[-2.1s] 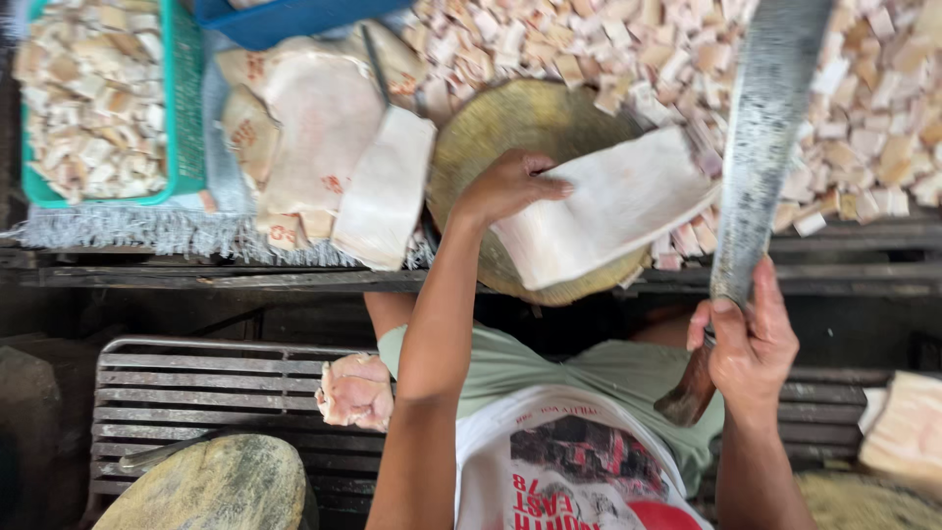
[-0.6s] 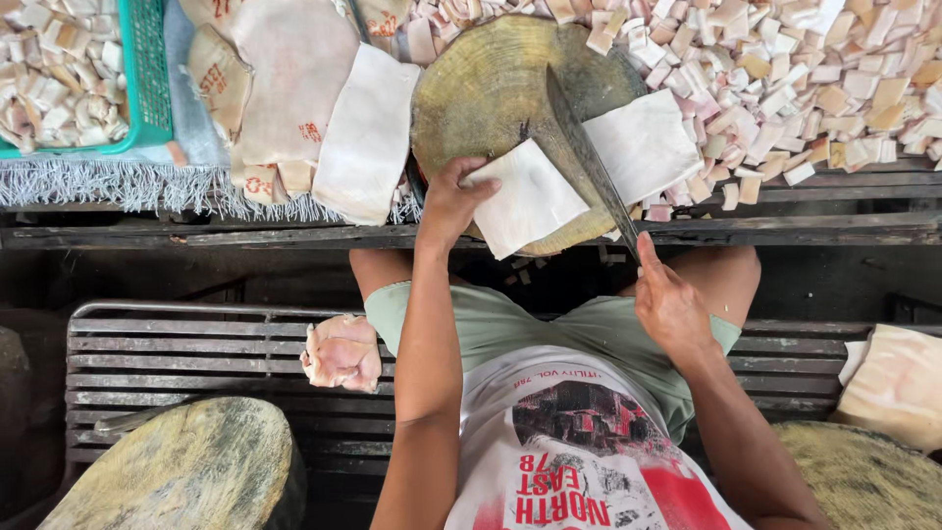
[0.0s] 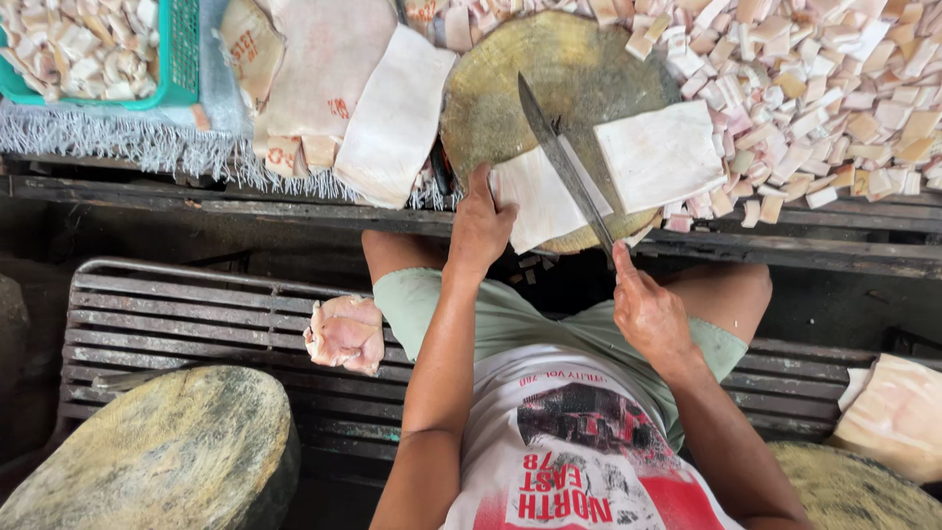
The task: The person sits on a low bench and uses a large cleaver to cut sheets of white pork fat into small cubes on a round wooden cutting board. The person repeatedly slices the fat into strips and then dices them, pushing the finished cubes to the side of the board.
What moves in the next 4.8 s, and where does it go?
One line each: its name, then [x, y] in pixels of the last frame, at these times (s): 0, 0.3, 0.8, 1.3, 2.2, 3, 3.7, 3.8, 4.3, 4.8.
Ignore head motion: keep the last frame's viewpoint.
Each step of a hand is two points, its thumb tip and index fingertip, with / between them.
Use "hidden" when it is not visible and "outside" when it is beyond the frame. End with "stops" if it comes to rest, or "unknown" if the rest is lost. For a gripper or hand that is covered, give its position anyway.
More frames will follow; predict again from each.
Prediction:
large steel cleaver: [574, 180] [760, 155] [586, 184] [611, 174] [822, 205] [552, 166] [585, 205] [592, 219] [566, 171] [802, 167]
white pork fat sheet: [545, 194] [545, 190] [538, 206] [528, 205] [543, 197] [549, 223] [534, 213] [527, 222] [543, 181] [539, 179]
left hand: [510, 207]/[482, 163] [509, 203]/[481, 161] [513, 218]/[493, 179] [504, 212]/[494, 206] [512, 203]/[488, 181] [533, 230]/[542, 206] [511, 208]/[501, 196] [512, 210]/[500, 202] [511, 168]/[494, 147] [483, 160]/[472, 149]
right hand: [619, 287]/[619, 238] [704, 288]/[748, 258] [628, 291]/[630, 251] [652, 293]/[661, 249] [672, 289]/[699, 257] [599, 256]/[598, 210] [657, 324]/[651, 278] [661, 322]/[650, 280] [618, 282]/[618, 237] [698, 277]/[741, 259]

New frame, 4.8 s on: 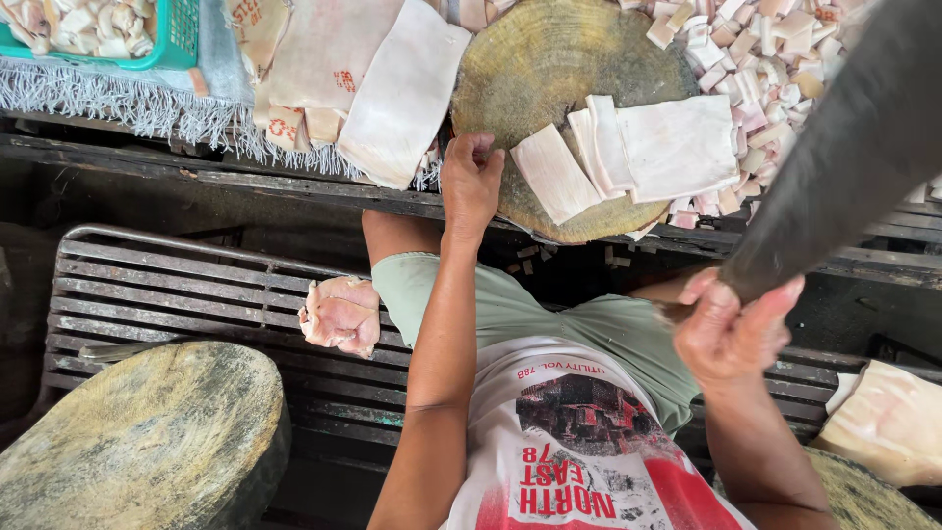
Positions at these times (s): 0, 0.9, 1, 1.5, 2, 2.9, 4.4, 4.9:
large steel cleaver: [832, 177] [662, 153] [683, 144] [716, 162] [672, 171] [671, 150] [655, 157] [650, 163]
white pork fat half sheet: [677, 147] [677, 147] [677, 147] [677, 147] [677, 147] [677, 147] [606, 174] [607, 182]
bunch of pork fat strips: hidden [597, 164] [598, 168] [600, 182] [596, 192] [565, 32] [531, 67] [531, 67]
left hand: [499, 151]/[488, 140] [558, 153]/[612, 119] [585, 152]/[625, 135] [577, 193]/[634, 136] [546, 239]/[620, 156] [548, 67]/[557, 11] [586, 157]/[571, 146] [577, 162]/[561, 148]
right hand: [714, 282]/[762, 267] [659, 257]/[682, 213] [672, 257]/[698, 212] [691, 265]/[724, 218] [660, 259]/[686, 218] [655, 243]/[681, 201] [679, 280]/[696, 229] [679, 291]/[694, 240]

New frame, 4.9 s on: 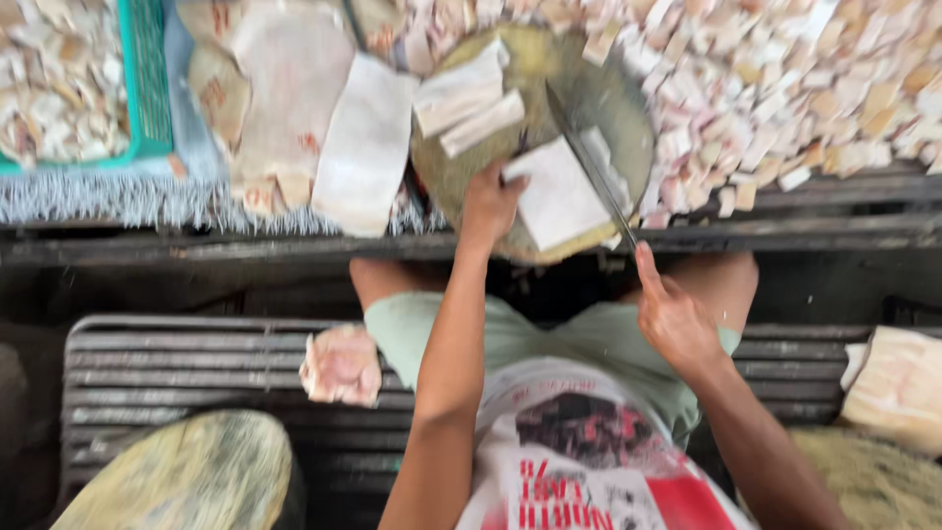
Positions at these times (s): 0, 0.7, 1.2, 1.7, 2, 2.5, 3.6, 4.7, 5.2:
large steel cleaver: [593, 169] [565, 179] [564, 161] [563, 143] [601, 153] [588, 186] [544, 189] [684, 165] [665, 173]
white pork fat half sheet: [562, 191] [560, 191] [564, 191] [579, 197] [559, 209] [546, 205] [536, 197] hidden hidden
bunch of pork fat strips: hidden hidden hidden hidden hidden hidden [586, 166] [608, 192] [558, 124]
left hand: [526, 178]/[511, 167] [522, 186]/[503, 166] [522, 184]/[506, 163] [550, 221]/[557, 206] [519, 213]/[520, 201] [519, 211]/[505, 205] [490, 194]/[461, 168] [569, 175]/[623, 153] [520, 152]/[537, 117]
right hand: [645, 287]/[647, 236] [623, 294]/[619, 245] [640, 287]/[647, 244] [616, 256]/[615, 204] [645, 274]/[649, 226] [651, 304]/[645, 260] [610, 299]/[604, 256] [673, 272]/[700, 227] [659, 270]/[679, 227]

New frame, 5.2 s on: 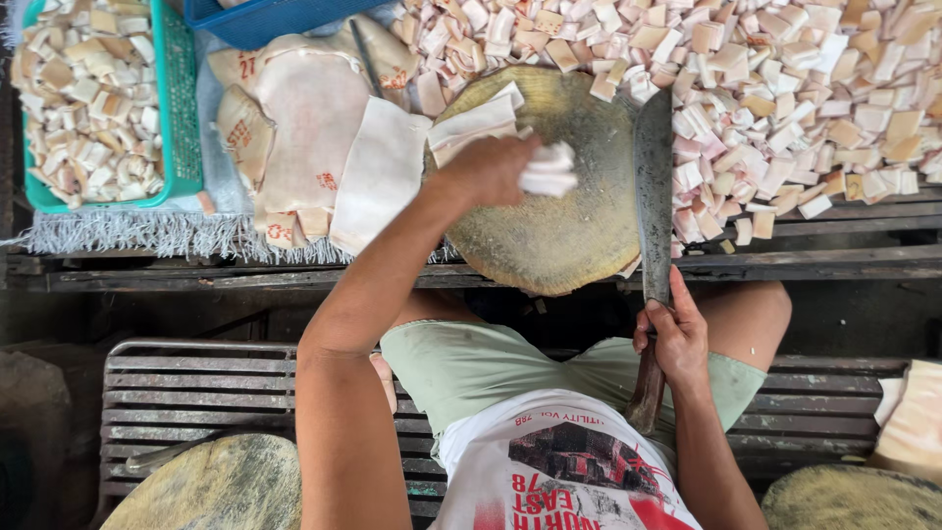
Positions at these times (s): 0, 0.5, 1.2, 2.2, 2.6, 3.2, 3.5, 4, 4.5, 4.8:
large steel cleaver: [655, 213] [643, 222] [673, 189] [751, 194] [645, 213] [658, 202] [597, 256] [593, 289] [666, 207] [653, 203]
bunch of pork fat strips: [474, 125] [490, 144] [479, 148] stops
pork fat strip: hidden hidden [613, 240] [592, 251] [593, 250] [592, 257] [593, 254] hidden hidden hidden
pork fat strip: hidden hidden [517, 209] [517, 209] [517, 209] [517, 209] [517, 209] [517, 209] [573, 226] [591, 254]
left hand: [511, 196]/[527, 161] [483, 143]/[476, 124] [594, 272]/[588, 223] [548, 282]/[566, 261] [553, 279]/[568, 260] [563, 275]/[574, 259] [560, 277]/[571, 263] [479, 216]/[456, 195] [547, 246]/[548, 222] [563, 276]/[568, 261]
right hand: [651, 309]/[671, 266] [646, 310]/[657, 266] [686, 316]/[711, 267] [746, 347]/[785, 312] [689, 347]/[697, 299] [703, 345]/[717, 302] [667, 360]/[667, 315] [679, 400]/[673, 351] [702, 321]/[710, 276] [694, 335]/[706, 285]

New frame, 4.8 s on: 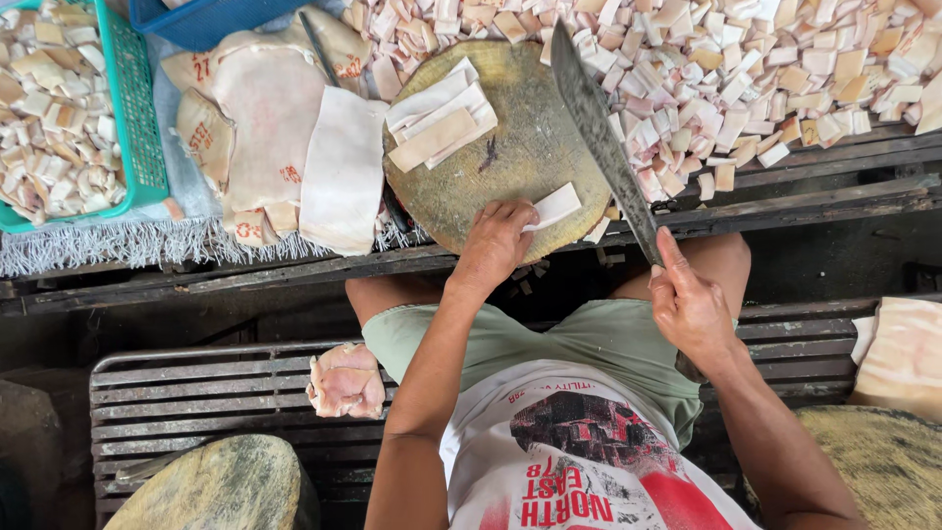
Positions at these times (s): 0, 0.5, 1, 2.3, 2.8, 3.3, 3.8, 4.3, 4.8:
large steel cleaver: [609, 152] [563, 200] [546, 203] [566, 186] [589, 159] [619, 143] [714, 144] [657, 141] [593, 165]
pork fat strip: [551, 208] [536, 227] [535, 226] hidden hidden hidden hidden hidden hidden
pork fat strip: [433, 140] [433, 140] [433, 140] [433, 140] [433, 143] [542, 200] [550, 226] [544, 221] [534, 230]
left hand: [530, 236]/[534, 220] [511, 260]/[509, 233] [502, 274]/[510, 251] [487, 243]/[496, 223] [426, 173]/[406, 136] [508, 219]/[519, 185] [537, 260]/[521, 223] [534, 246]/[522, 215] [516, 259]/[510, 230]
right hand: [662, 280]/[668, 227] [636, 307]/[627, 259] [629, 309]/[616, 271] [631, 311]/[634, 264] [664, 267]/[654, 224] [660, 259]/[671, 213] [697, 285]/[731, 256] [686, 291]/[705, 251] [660, 295]/[662, 246]

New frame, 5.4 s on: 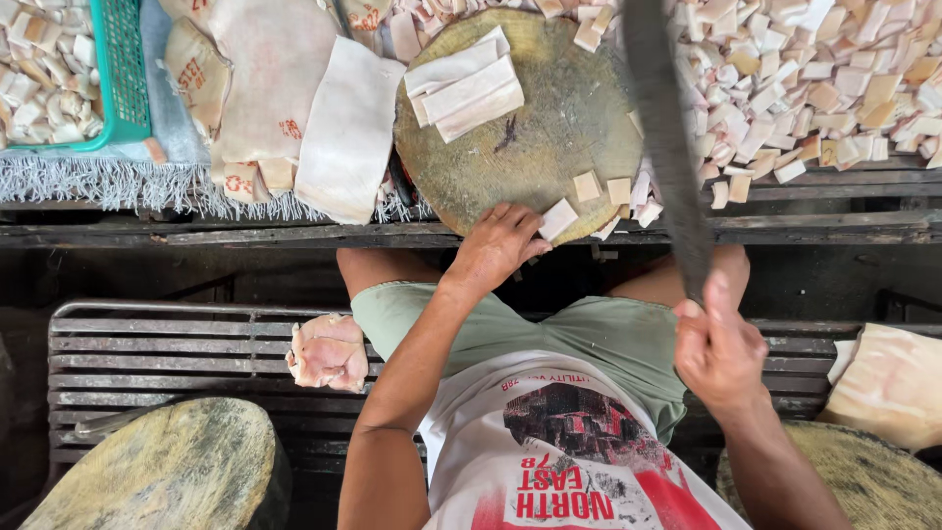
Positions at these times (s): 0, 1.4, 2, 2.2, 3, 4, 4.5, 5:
large steel cleaver: [670, 155] [626, 136] [637, 147] [755, 150] [589, 192] [562, 203] [547, 244] [624, 153]
pork fat strip: hidden [500, 95] [578, 193] [574, 199] [556, 215] [557, 216] hidden hidden
left hand: [546, 252]/[537, 225] [478, 118]/[471, 95] [552, 234]/[554, 193] [545, 231]/[550, 195] [526, 246]/[536, 224] [534, 237]/[540, 224] [447, 139]/[441, 107] [483, 144]/[475, 115]
right hand: [694, 312]/[719, 282] [678, 246]/[679, 205] [673, 276]/[691, 229] [724, 291]/[767, 263] [647, 302]/[649, 257] [638, 324]/[631, 277] [649, 334]/[636, 294] [677, 262]/[679, 219]

